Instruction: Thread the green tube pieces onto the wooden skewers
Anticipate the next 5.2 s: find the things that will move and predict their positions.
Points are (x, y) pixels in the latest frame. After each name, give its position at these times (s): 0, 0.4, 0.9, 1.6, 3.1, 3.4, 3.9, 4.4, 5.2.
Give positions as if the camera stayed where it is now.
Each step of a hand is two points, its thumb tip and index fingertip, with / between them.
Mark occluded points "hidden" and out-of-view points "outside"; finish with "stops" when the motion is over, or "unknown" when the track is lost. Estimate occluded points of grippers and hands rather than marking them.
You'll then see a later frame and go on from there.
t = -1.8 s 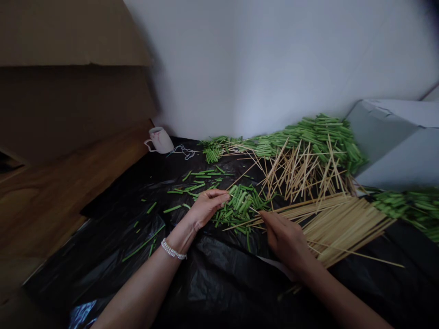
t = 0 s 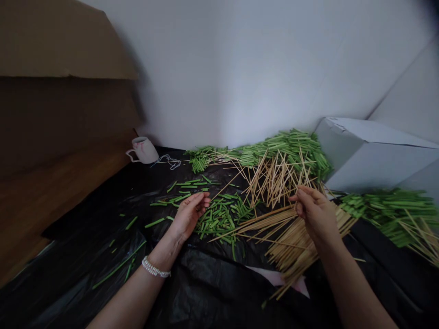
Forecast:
wooden skewer full of green pieces: (300, 170) (282, 166) hidden hidden hidden hidden hidden hidden hidden
pile of bare wooden skewers: (307, 236) (307, 236) (307, 236) (309, 233) (312, 231) (312, 231) (314, 231) (317, 232) (317, 231)
left hand: (205, 195)/(208, 195) (206, 195)/(208, 195) (206, 195)/(208, 195) (208, 196)/(210, 195) (208, 197)/(210, 196) (209, 197)/(211, 197) (234, 227)/(239, 226) (212, 202)/(215, 205) (218, 209)/(221, 209)
right hand: (298, 190)/(296, 187) (292, 193)/(286, 190) (300, 188)/(304, 182) (295, 225)/(285, 228) (276, 226)/(268, 227) (276, 227)/(268, 226) (253, 230)/(244, 228) (266, 225)/(252, 214) (253, 234)/(262, 237)

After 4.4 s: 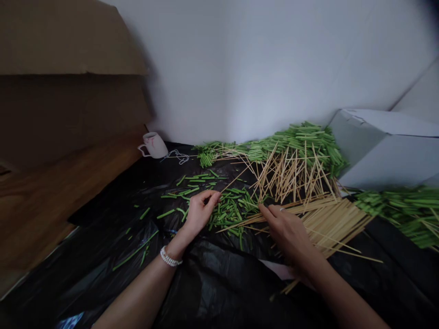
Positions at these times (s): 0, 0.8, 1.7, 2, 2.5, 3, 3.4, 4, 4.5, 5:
wooden skewer: hidden (265, 227) (268, 227) (302, 224) (310, 222) (301, 222) (287, 216) (259, 211) (385, 156) (382, 168)
pile of bare wooden skewers: (329, 227) (329, 225) (328, 226) (328, 226) (315, 236) (317, 239) (315, 250) stops
left hand: (220, 195)/(223, 198) (227, 202)/(229, 202) (238, 216)/(239, 210) (251, 205)/(254, 205) (288, 219)/(280, 214) (281, 216)/(279, 215) (237, 196)/(236, 196) (223, 196)/(221, 193) (225, 200)/(224, 196) (226, 200)/(225, 196)
right hand: (274, 218)/(260, 207) (261, 227)/(270, 230) (269, 225)/(272, 229) (288, 224)/(294, 232) (295, 223)/(294, 229) (286, 223)/(286, 227) (277, 217)/(277, 220) (248, 202)/(257, 206) outside/(344, 138) outside/(398, 155)

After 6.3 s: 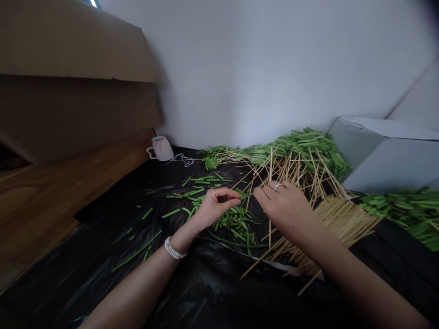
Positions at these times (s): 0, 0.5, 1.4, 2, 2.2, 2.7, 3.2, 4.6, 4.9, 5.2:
wooden skewer: (270, 196) (259, 214) (250, 240) (267, 216) (274, 207) (282, 202) (282, 203) (274, 211) (278, 211) (274, 209)
long green stalk: (237, 244) (237, 244) (233, 244) (239, 201) (235, 182) (251, 182) (260, 180) (255, 201) stops
short green tube piece: (241, 195) (237, 193) (230, 179) (227, 179) hidden hidden hidden hidden hidden hidden
left hand: (242, 202)/(242, 200) (237, 193)/(237, 196) (231, 189)/(234, 188) (226, 186)/(227, 187) (227, 187)/(228, 187) (248, 213)/(249, 213) (239, 201)/(238, 203) (235, 203)/(230, 209) (225, 190)/(224, 194) (246, 205)/(245, 211)
right hand: (263, 196)/(262, 201) (254, 204)/(251, 212) (248, 247)/(249, 247) (253, 212)/(255, 218) (254, 201)/(255, 208) (253, 192)/(252, 193) (252, 196)/(252, 202) (246, 206)/(244, 210) stops

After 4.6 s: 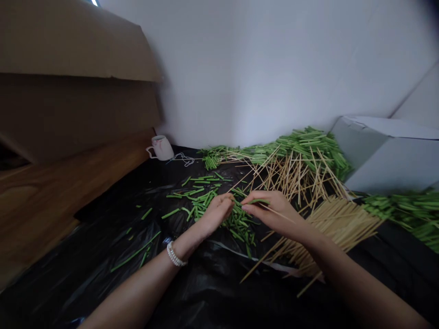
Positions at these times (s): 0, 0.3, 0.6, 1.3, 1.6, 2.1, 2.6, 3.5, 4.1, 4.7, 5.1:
wooden skewer: (274, 212) (278, 212) (274, 210) (259, 208) (263, 189) (274, 206) (266, 224) (263, 232) (289, 220) (290, 222) (287, 225)
short green tube piece: hidden hidden hidden hidden hidden hidden hidden (245, 211) (232, 198) stops
left hand: (235, 203)/(230, 209) (225, 190)/(224, 194) (245, 205)/(244, 212) (222, 187)/(226, 188) (222, 186)/(233, 186) (234, 195)/(239, 187) (228, 190)/(242, 192) (245, 212)/(245, 211) (234, 196)/(235, 195) (235, 196)/(237, 196) (238, 198)/(239, 201)
right hand: (245, 207)/(243, 210) (246, 206)/(242, 210) (246, 206)/(245, 210) (255, 202)/(242, 192) (260, 193)/(253, 187) (260, 204)/(251, 193) (251, 221)/(242, 209) (251, 227)/(242, 216) (268, 211)/(255, 199) (268, 213)/(254, 200) (267, 216)/(254, 206)

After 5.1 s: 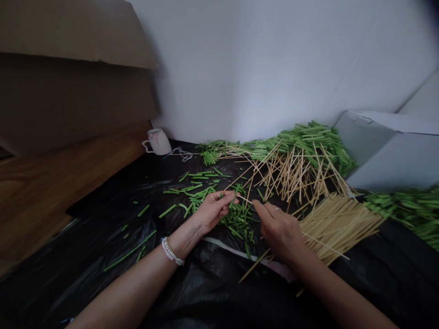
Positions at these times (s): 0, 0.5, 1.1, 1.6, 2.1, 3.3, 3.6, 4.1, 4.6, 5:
wooden skewer: (288, 224) (285, 228) (285, 230) (280, 232) (278, 219) (277, 221) (277, 221) (276, 221) (276, 223) (276, 226)
short green tube piece: (233, 196) (238, 200) (240, 200) (247, 211) (253, 200) hidden hidden hidden hidden hidden
left hand: (238, 195)/(238, 199) (241, 195)/(241, 201) (240, 198)/(238, 198) (250, 209)/(246, 211) (226, 183)/(235, 195) (230, 192)/(232, 187) (230, 191)/(231, 190) (230, 192)/(231, 192) (234, 196)/(233, 195) (238, 199)/(237, 199)
right hand: (267, 214)/(253, 203) (263, 216)/(252, 212) (259, 214)/(252, 216) (258, 217)/(251, 220) (261, 209)/(256, 207) (260, 212)/(251, 204) (261, 214)/(250, 204) (262, 213)/(251, 204) (260, 215)/(249, 208) (258, 216)/(247, 211)

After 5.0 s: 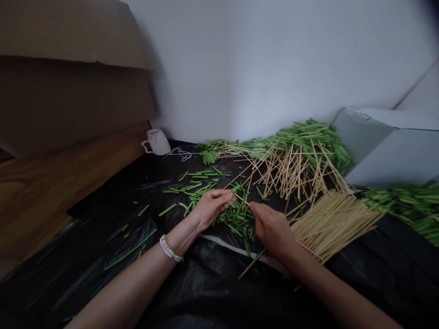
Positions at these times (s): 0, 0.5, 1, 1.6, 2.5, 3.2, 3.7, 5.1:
short green tube piece: (235, 192) (250, 195) (248, 196) (246, 198) (245, 198) hidden hidden hidden
short green tube piece: hidden hidden hidden (226, 187) (228, 189) (239, 201) (246, 195) (243, 197)
left hand: (237, 197)/(236, 197) (223, 186)/(222, 195) (228, 204)/(222, 206) (226, 192)/(227, 189) (228, 194)/(227, 191) (239, 207)/(237, 203) (213, 184)/(214, 184) (225, 192)/(226, 188)
right hand: (256, 214)/(246, 209) (260, 208)/(250, 200) (259, 209)/(250, 201) (256, 211)/(248, 204) (257, 212)/(248, 206) (252, 215)/(242, 212) (258, 208)/(250, 202) (258, 211)/(247, 202)

